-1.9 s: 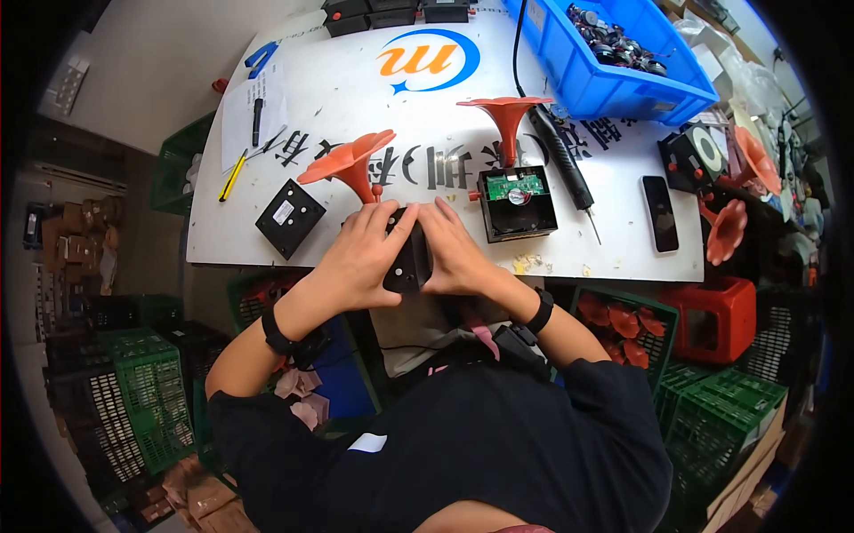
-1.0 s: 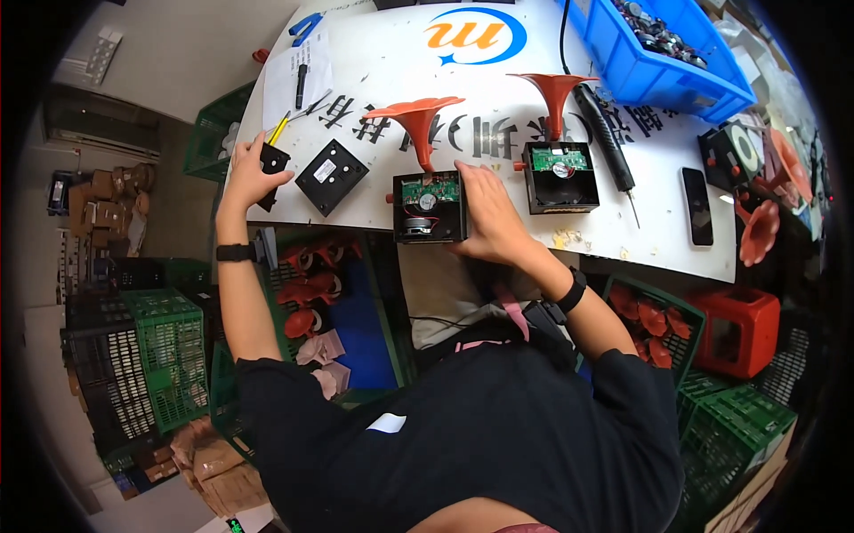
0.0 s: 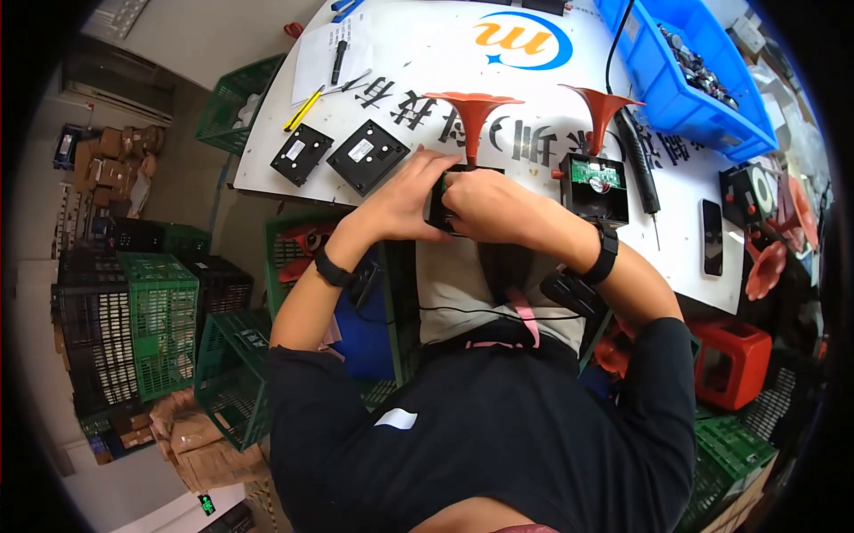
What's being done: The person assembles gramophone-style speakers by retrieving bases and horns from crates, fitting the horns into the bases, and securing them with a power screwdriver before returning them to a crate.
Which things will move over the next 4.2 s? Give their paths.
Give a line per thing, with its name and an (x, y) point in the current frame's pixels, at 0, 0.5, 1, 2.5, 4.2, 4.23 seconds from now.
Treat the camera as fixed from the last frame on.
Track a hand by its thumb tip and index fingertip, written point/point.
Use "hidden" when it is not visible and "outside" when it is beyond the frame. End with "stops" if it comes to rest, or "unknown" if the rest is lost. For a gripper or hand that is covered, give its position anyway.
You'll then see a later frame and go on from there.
black gramophone speaker with red horn: (470, 171) (497, 178) (512, 244) (503, 307) (499, 181) (506, 180)
black square base cover: (368, 157) (368, 157) (368, 157) (368, 157) (449, 170) (472, 186)
small round metal speaker driver: (478, 228) (516, 241) (562, 258) hidden hidden hidden
left hand: (444, 233)/(460, 162) (477, 239)/(486, 179) (484, 293)/(512, 217) (466, 366)/(515, 272) (432, 217)/(439, 118) (443, 221)/(454, 121)
right hand: (459, 221)/(465, 213) (497, 241)/(496, 224) (582, 257)/(553, 239) (665, 291)/(673, 302) (512, 230)/(496, 170) (506, 228)/(489, 164)

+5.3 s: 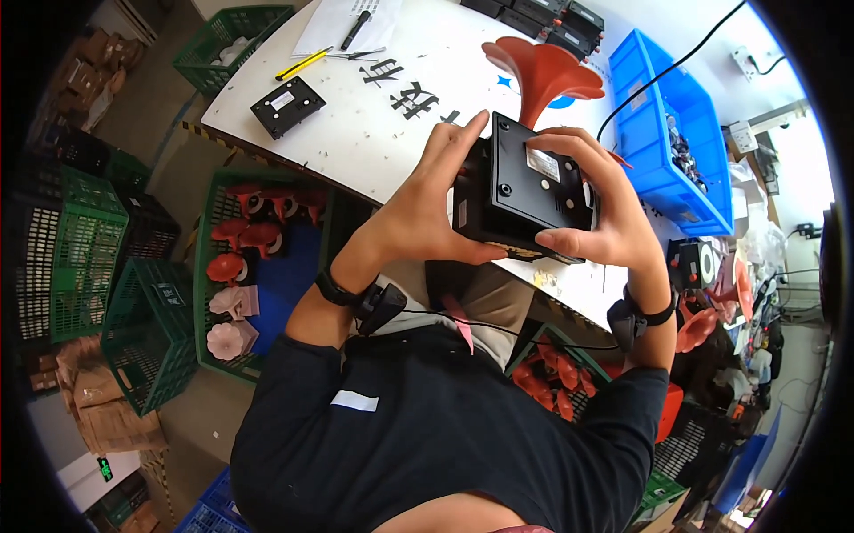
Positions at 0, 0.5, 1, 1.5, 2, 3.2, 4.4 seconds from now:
black gramophone speaker with red horn: (514, 167) (518, 180) (516, 190) (518, 204) (549, 218) (524, 181) (472, 138)
black gramophone speaker with red horn: (617, 160) (617, 160) (617, 160) (617, 160) hidden hidden (573, 206)
black square base cover: (287, 107) (287, 107) (287, 107) (287, 107) (287, 107) (287, 107) (598, 242)
black square base cover: (539, 180) (545, 200) (540, 208) (534, 220) (555, 249) (539, 208) (463, 156)
left hand: (499, 251)/(488, 115) (500, 266)/(494, 115) (503, 272)/(494, 118) (502, 268)/(514, 164) (516, 284)/(546, 229) (504, 258)/(477, 198) (533, 274)/(568, 189)
right hand: (548, 242)/(537, 149) (549, 277)/(544, 163) (541, 283)/(539, 167) (541, 278)/(523, 182) (581, 175)/(533, 165) (583, 163)/(532, 134) (573, 278)/(603, 199)

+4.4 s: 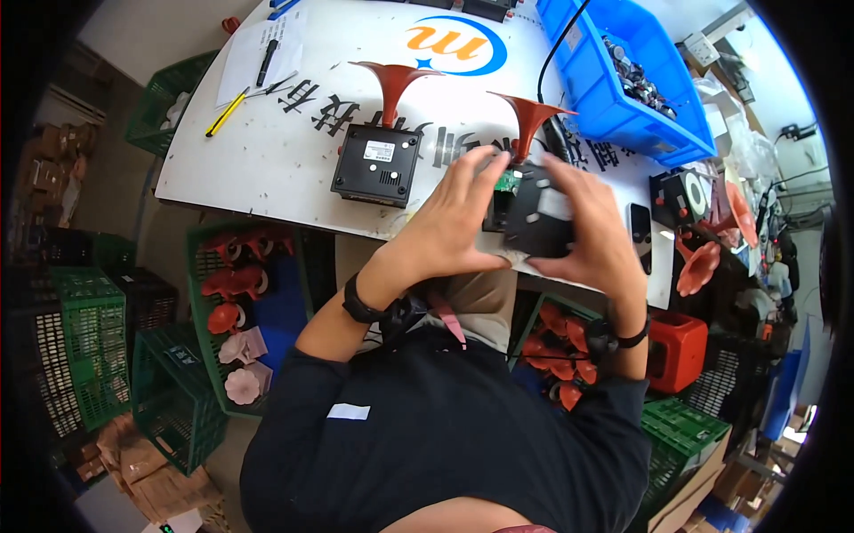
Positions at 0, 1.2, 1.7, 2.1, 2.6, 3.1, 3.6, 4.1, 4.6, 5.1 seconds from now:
black gramophone speaker with red horn: (510, 180) (550, 190) (539, 195) (530, 195) (526, 206) (553, 254) (549, 279) (548, 283) (537, 200) (560, 234)
black square base cover: (544, 213) (572, 207) (563, 210) (557, 211) (541, 228) hidden hidden hidden (539, 230) hidden
left hand: (495, 259)/(504, 161) (521, 288)/(508, 141) unknown
right hand: (536, 255)/(544, 161) (573, 282)/(556, 153) (561, 282)/(550, 161) (559, 289)/(542, 166) (571, 268)/(535, 169) (604, 203)/(542, 199) (610, 239)/(538, 221) (663, 229)/(598, 246) (595, 194)/(540, 163) (604, 204)/(557, 178)

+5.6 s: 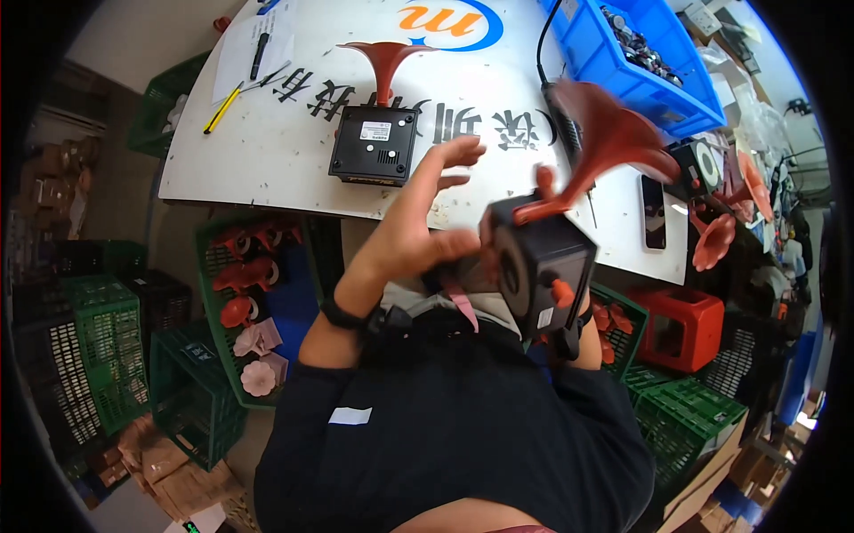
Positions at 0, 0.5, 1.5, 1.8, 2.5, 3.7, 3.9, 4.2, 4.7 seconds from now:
black gramophone speaker with red horn: (378, 120) (378, 120) (390, 121) (340, 159) (405, 210) (294, 171) (291, 185) (274, 200) (395, 224)
black gramophone speaker with red horn: (544, 240) (537, 230) (523, 157) (523, 157) (523, 157) (529, 131) (580, 166) (596, 412) (535, 387)
left hand: (496, 260)/(490, 159) (501, 223)/(527, 169) (407, 79)/(387, 64) (270, 156)/(261, 143) (388, 216)/(363, 155) (290, 220)/(313, 167) (293, 243)/(313, 184) (276, 251)/(300, 194) (411, 275)/(407, 233)
right hand: (547, 191)/(491, 226) (529, 199)/(480, 187) (527, 260)/(537, 239) (434, 222)/(407, 166) (429, 202)/(449, 176) (535, 118)/(539, 116) (565, 152)/(568, 136) (605, 427)/(610, 406) (544, 393)/(548, 386)

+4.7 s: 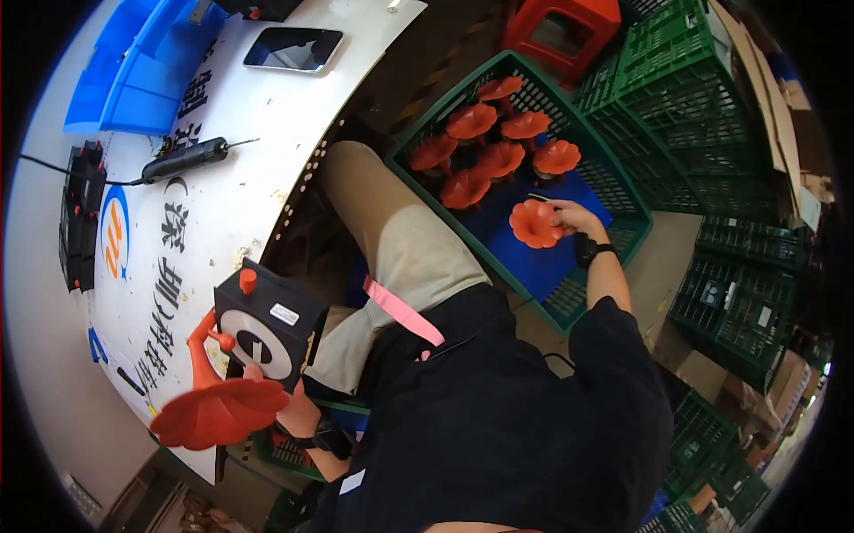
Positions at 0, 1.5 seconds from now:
black gramophone speaker with red horn: (256, 344) (397, 205)
black gramophone speaker with red horn: (536, 223) (502, 173)
left hand: (284, 368)/(242, 362) (400, 228)/(346, 197)
right hand: (549, 216)/(544, 205) (482, 197)/(462, 187)

